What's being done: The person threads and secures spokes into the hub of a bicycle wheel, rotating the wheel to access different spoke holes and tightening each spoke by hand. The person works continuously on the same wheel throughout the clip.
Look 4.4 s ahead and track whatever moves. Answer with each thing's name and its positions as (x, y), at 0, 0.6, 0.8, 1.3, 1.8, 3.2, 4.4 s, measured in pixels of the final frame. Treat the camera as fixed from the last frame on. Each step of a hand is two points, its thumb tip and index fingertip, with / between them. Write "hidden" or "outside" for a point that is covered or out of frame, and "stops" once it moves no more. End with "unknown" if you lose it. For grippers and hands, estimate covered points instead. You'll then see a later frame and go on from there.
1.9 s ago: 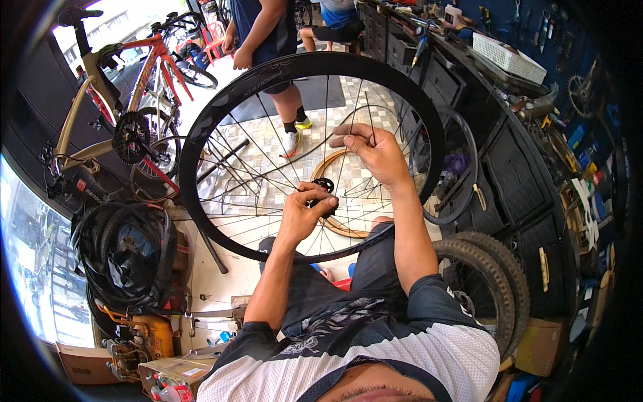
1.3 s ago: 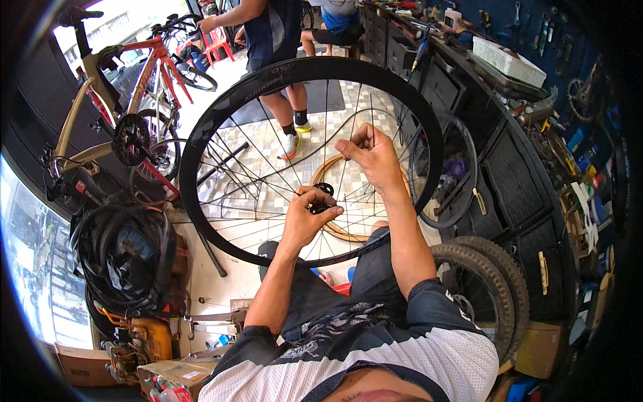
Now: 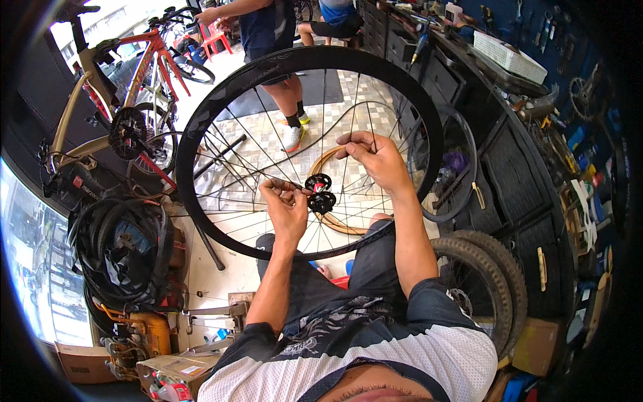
thin black spoke: (347, 159) (373, 163) (366, 219) (357, 260) (329, 230) (317, 169) (313, 150)
left hand: (297, 190)/(285, 185) (309, 186)/(309, 194) (310, 183)/(314, 188) (308, 179)/(313, 185) (310, 180)/(313, 178) stops
right hand: (347, 148)/(341, 143) (342, 166)/(351, 165) (353, 206)/(352, 178) (338, 242)/(325, 214) (329, 236)/(321, 222) (311, 177)/(314, 175) (303, 139)/(315, 112)

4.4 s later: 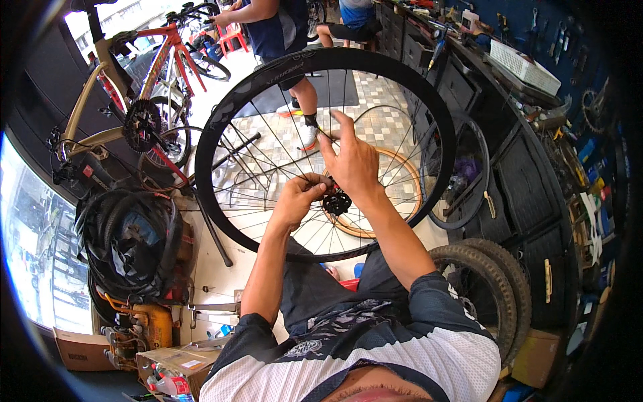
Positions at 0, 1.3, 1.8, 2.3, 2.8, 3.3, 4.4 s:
thin black spoke: (332, 151) (387, 166) (356, 147) (351, 150) (350, 153) hidden hidden
right hand: (323, 140)/(336, 114) (392, 147)/(390, 157) (358, 160)/(358, 155) (351, 165)/(353, 162) (352, 176)/(345, 168) (345, 205)/(341, 196) (350, 246)/(339, 243)

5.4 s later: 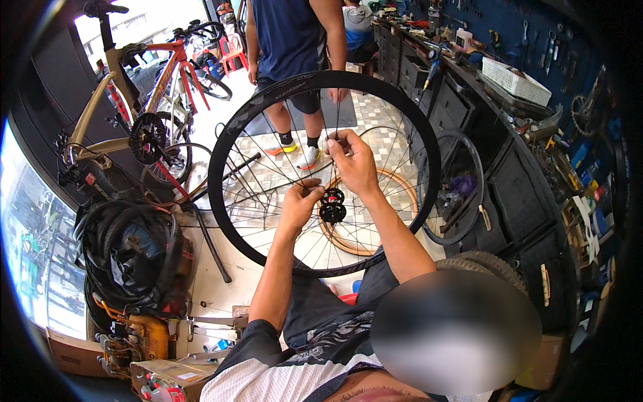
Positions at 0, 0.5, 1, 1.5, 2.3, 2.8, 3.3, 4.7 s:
black bicycle wheel: (332, 201) (332, 205) (332, 207) (332, 208) (333, 211) (333, 212) stops
left hand: (322, 190)/(319, 183) (308, 128)/(275, 115) (304, 98)/(307, 96) (307, 100)/(307, 97) (311, 99)/(313, 97) (310, 99)/(314, 99) (312, 101)/(317, 102) (320, 110)/(323, 107)
right hand: (330, 141)/(328, 141) (333, 147)/(329, 150) (334, 147)/(332, 161) (330, 147)/(333, 133) (327, 149)/(328, 126) (326, 151)/(328, 127) (328, 152)/(329, 128) (327, 157)/(332, 133)

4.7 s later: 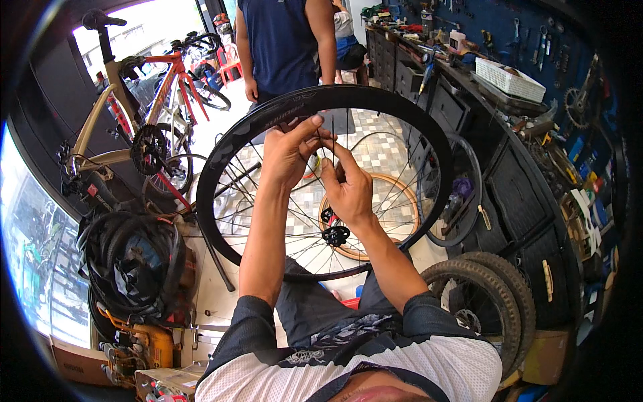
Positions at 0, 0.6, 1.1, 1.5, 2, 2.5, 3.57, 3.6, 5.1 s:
thin black spoke: (332, 159) (331, 159) (332, 160) (335, 162) (336, 162) (336, 161) (374, 172) stops
left hand: (314, 120)/(317, 116) (314, 122)/(316, 118) (315, 123)/(318, 119) (321, 132)/(321, 120) (312, 125)/(321, 120) (313, 124)/(315, 116) (378, 128)/(373, 121) (378, 129)/(374, 122) (393, 135)/(388, 130)
right hand: (323, 165)/(327, 141) (322, 164)/(325, 140) (323, 166)/(326, 141) (327, 167)/(331, 144) (326, 169)/(330, 146) (326, 167)/(333, 152) (364, 190)/(378, 157) (364, 191)/(377, 158) (368, 186)/(381, 157)

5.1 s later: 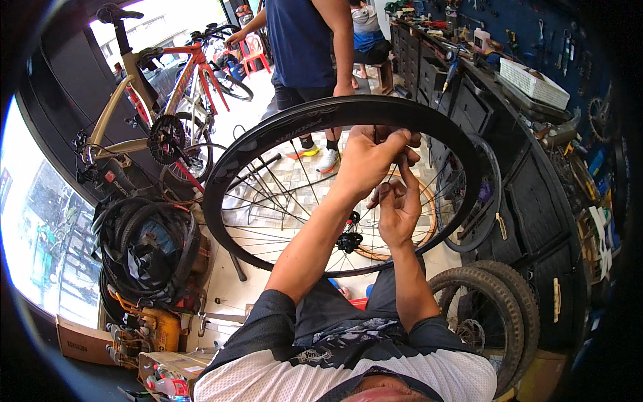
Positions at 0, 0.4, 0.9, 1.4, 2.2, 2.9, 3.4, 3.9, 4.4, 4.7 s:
black bicycle wheel: (348, 226) (350, 225) (355, 225) (356, 225) (356, 221) (355, 222) (357, 221) (355, 219) (349, 213) (346, 217)
thin black spoke: (391, 175) (389, 173) (386, 173) (385, 172) (383, 170) (383, 172) (383, 171) (383, 169) (377, 169) hidden
left hand: (412, 136)/(408, 130) (402, 130)/(406, 128) (397, 142)/(404, 128) (406, 135)/(404, 131) (404, 134)/(405, 129) (406, 140)/(402, 128) (406, 137)/(402, 129) (399, 133)/(401, 128) (359, 223)/(348, 214) (349, 227)/(334, 220)
right hand: (384, 187)/(398, 157) (381, 188)/(394, 157) (377, 188)/(391, 158) (376, 187)/(390, 156) (372, 184)/(383, 165) (377, 185)/(385, 165) (376, 185)/(386, 165) (374, 182)/(385, 162) (374, 175)/(381, 160) (377, 190)/(383, 165)

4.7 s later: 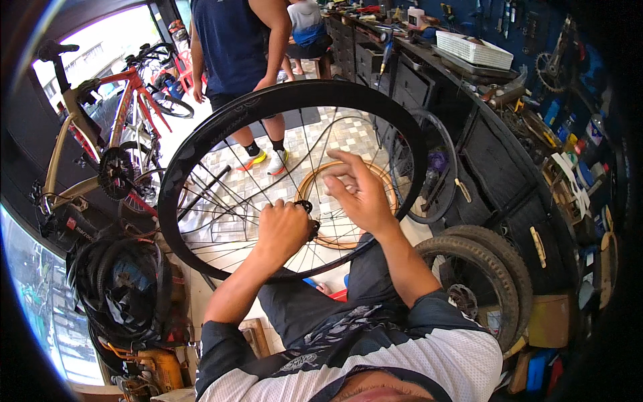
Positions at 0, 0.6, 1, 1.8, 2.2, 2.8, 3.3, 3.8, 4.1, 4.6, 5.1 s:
black bicycle wheel: (304, 215) (295, 208) (301, 206) (301, 205) (303, 199) (300, 197) (302, 197) stops
left hand: (309, 224)/(293, 220) (294, 206)/(278, 211) (293, 213)/(291, 212) (299, 202)/(298, 206) (297, 203)/(299, 191) (281, 189)/(291, 182) (292, 189)/(295, 186) (293, 190)/(294, 190) (290, 195)/(292, 192) (296, 195)/(293, 194) (297, 200)/(295, 199)
right hand: (328, 182)/(331, 156) (419, 175)/(402, 181) (400, 109)/(399, 114) (269, 170)/(271, 158) (297, 167)/(301, 164) (304, 196)/(304, 194) (300, 198)/(306, 188) (280, 177)/(285, 169) (261, 168)/(263, 169) (261, 165)/(266, 159) (324, 221)/(323, 202)

